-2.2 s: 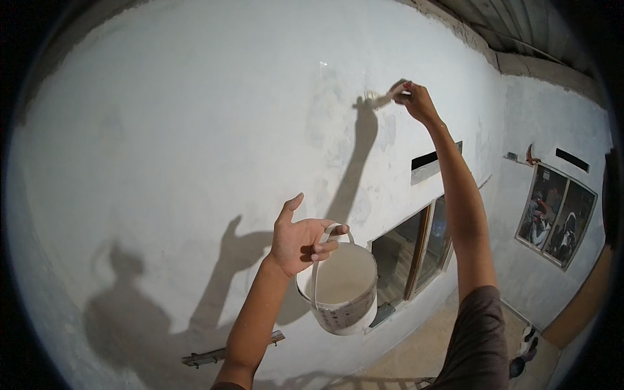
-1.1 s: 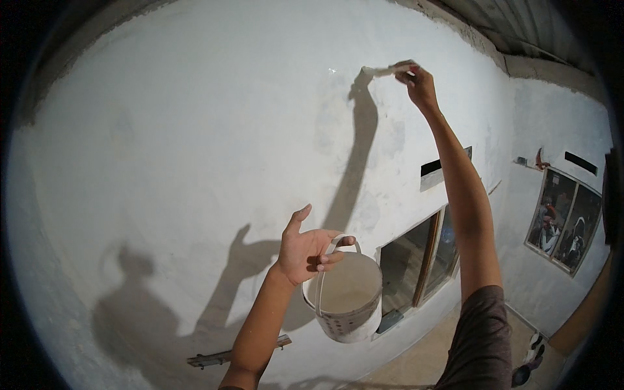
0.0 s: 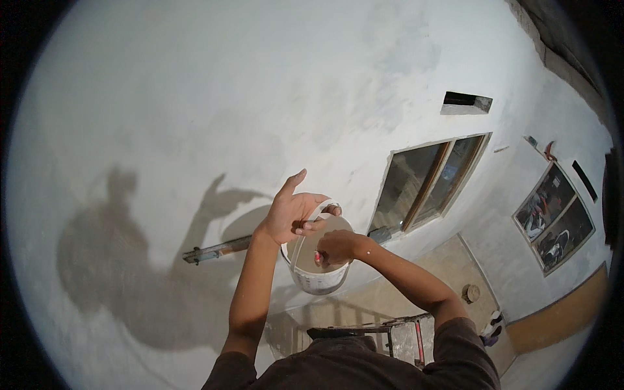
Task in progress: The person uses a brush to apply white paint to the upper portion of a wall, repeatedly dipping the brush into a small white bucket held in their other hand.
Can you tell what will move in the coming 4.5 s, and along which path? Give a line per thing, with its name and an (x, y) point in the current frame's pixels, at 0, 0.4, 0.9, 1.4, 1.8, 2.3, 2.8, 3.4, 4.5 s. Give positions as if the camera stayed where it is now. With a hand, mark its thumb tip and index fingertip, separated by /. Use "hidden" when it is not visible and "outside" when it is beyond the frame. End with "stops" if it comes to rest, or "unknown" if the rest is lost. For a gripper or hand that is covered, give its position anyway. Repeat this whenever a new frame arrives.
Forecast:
small white paint bucket: (317, 261) (318, 252) (306, 252) (314, 255) (318, 266) (301, 276) (315, 284) (308, 282) (310, 277)
paintbrush with red-tipped handle: (320, 258) (326, 226) (350, 213) (375, 191) (442, 118) (428, 103) (440, 67) (453, 35) (429, 111)
left hand: (302, 169)/(336, 213) (292, 164)/(331, 205) (283, 158)/(323, 196) (282, 151)/(331, 194) (272, 151)/(334, 201) (288, 153)/(330, 210) (293, 158)/(335, 218) (291, 160)/(333, 217) (289, 164)/(333, 214)
right hand: (325, 262)/(329, 259) (332, 226)/(330, 225) (372, 211)/(365, 207) (390, 208)/(385, 199) (448, 132)/(450, 127) (442, 116)/(439, 106) (454, 82)/(450, 73) (462, 43)/(461, 34) (441, 122)/(435, 114)

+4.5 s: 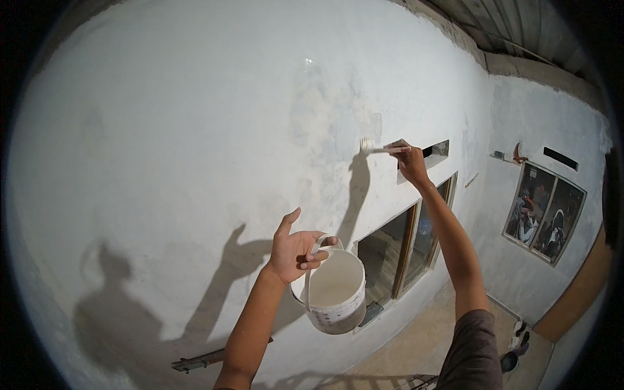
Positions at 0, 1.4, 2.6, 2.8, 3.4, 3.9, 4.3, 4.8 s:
small white paint bucket: (331, 290) (334, 283) (293, 371) (292, 371) (299, 371) (293, 371) (291, 376) (284, 382)
paintbrush with red-tipped handle: (384, 149) (391, 108) (305, 378) (304, 372) (327, 352) (328, 344) (323, 341) (319, 344)
left hand: (295, 207)/(335, 240) (292, 212)/(333, 242) (252, 343)/(291, 339) (252, 346)/(292, 340) (248, 364)/(291, 347) (235, 374)/(277, 346) (235, 381)/(276, 354) (230, 387)/(262, 359)
right hand: (396, 153)/(389, 149) (398, 113)/(396, 108) (313, 381)/(311, 378) (309, 372)/(306, 371) (337, 339)/(335, 345) (342, 335)/(336, 337) (338, 334)/(333, 334) (334, 338)/(328, 338)

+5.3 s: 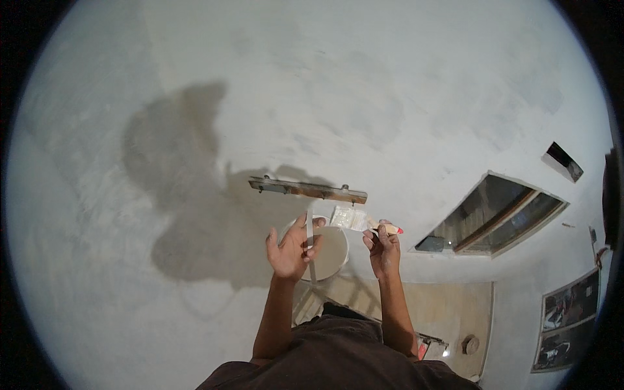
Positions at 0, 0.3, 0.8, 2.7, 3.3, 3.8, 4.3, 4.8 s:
small white paint bucket: (322, 251) (319, 243) (333, 227) (330, 241) stops
paintbrush with red-tipped handle: (365, 222) (356, 213) (371, 205) (403, 108) (409, 105) (407, 134) (389, 173) (394, 157)
left hand: (266, 226)/(317, 216) (262, 224)/(314, 211) (284, 203)/(331, 199) (287, 212)/(332, 209) (281, 214)/(328, 210) (284, 215)/(329, 210) (283, 213)/(331, 212) (283, 215)/(331, 216)
right hand: (384, 227)/(380, 221) (373, 215)/(369, 209) (388, 209)/(385, 204) (406, 125)/(401, 115) (416, 123)/(408, 111) (415, 143)/(406, 131) (398, 182)/(388, 175) (395, 175)/(390, 168)

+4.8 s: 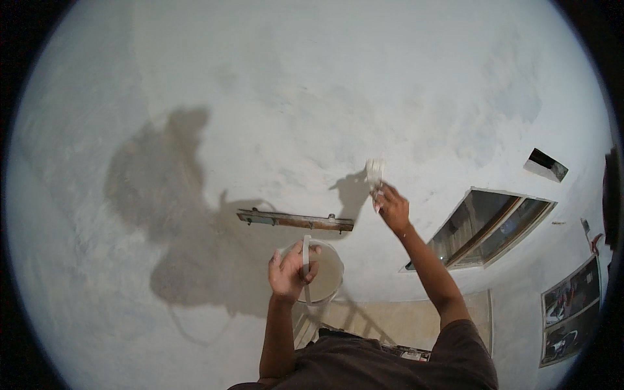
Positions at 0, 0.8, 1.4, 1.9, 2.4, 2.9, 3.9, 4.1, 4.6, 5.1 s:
small white paint bucket: (317, 272) (312, 274) (312, 275) (313, 286) (308, 278) (299, 268) (308, 275) (310, 280) (308, 270) (305, 277)
paintbrush with red-tipped handle: (375, 181) (370, 207) (328, 256) (307, 277) (330, 243) (327, 226) (329, 134) (350, 101) (328, 133) (324, 147)
left hand: (269, 248)/(316, 245) (267, 253)/(311, 245) (271, 250)/(313, 246) (277, 251)/(316, 249) (251, 255)/(307, 243) (229, 253)/(287, 227) (219, 246)/(294, 216) (229, 240)/(299, 217) (228, 244)/(296, 219) (233, 246)/(297, 221)
right hand: (377, 199)/(372, 192) (376, 216)/(368, 209) (336, 260)/(329, 257) (312, 290)/(301, 282) (341, 240)/(336, 242) (346, 228)/(340, 229) (349, 146)/(331, 139) (355, 114)/(345, 99) (337, 139)/(325, 134) (336, 164)/(320, 158)

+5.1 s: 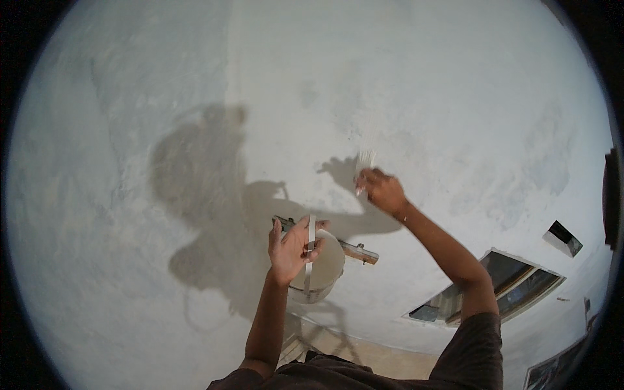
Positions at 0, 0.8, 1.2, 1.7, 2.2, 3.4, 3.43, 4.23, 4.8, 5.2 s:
small white paint bucket: (316, 266) (317, 262) (317, 261) (314, 262) (319, 257) (319, 256) (316, 257) (316, 256) (311, 261) (329, 275)
paintbrush with red-tipped handle: (364, 174) (359, 175) (375, 124) (391, 104) (369, 177) (362, 183) (356, 193) (350, 205) (315, 272) (333, 277)
left hand: (270, 220)/(324, 223) (272, 221)/(323, 222) (272, 221)/(321, 220) (271, 223)/(319, 221) (276, 222)/(324, 221) (271, 223)/(318, 221) (271, 223)/(318, 221) (272, 225)/(315, 225) (284, 230)/(322, 240) (301, 240)/(332, 251)
right hand: (370, 191)/(358, 182) (363, 182)/(356, 178) (382, 141)/(369, 131) (394, 111)/(387, 101) (373, 184)/(368, 178) (369, 197)/(359, 191) (367, 199)/(358, 193) (358, 215)/(349, 206) (320, 278)/(317, 270) (315, 292)/(309, 289)

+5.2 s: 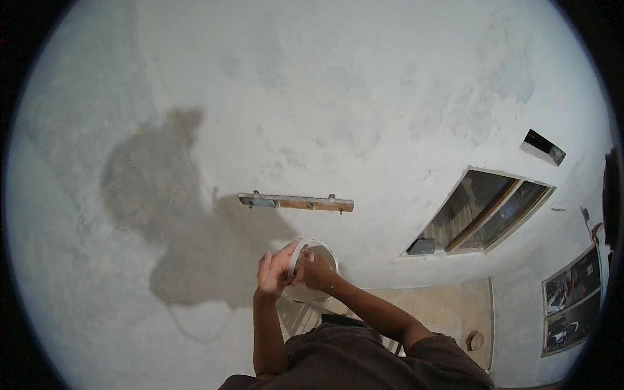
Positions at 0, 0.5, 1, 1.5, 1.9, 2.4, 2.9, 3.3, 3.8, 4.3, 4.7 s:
small white paint bucket: (310, 270) (315, 275) (325, 282) (335, 268) (333, 248) (324, 250) (327, 249) (326, 252) (325, 253) stops
paintbrush with red-tipped handle: (316, 264) (340, 260) (350, 261) (387, 218) (389, 159) (393, 147) (382, 155) (375, 182) (381, 154) (391, 123) (369, 207)
left hand: (265, 250)/(303, 240) (262, 258)/(311, 241) (258, 267)/(312, 245) (274, 247)/(330, 229) (273, 236)/(326, 218) (269, 238)/(316, 218) (271, 237)/(321, 222) (273, 237)/(323, 222) (273, 241)/(321, 224) (276, 247)/(320, 226) (275, 246)/(321, 229)
right hand: (304, 279)/(298, 278) (343, 258)/(341, 259) (371, 258)/(361, 260) (403, 226)/(398, 223) (391, 174)/(390, 166) (397, 161)/(392, 148) (388, 164)/(382, 155) (379, 189)/(373, 182) (383, 170)/(378, 161) (393, 133)/(389, 122) (375, 213)/(368, 207)

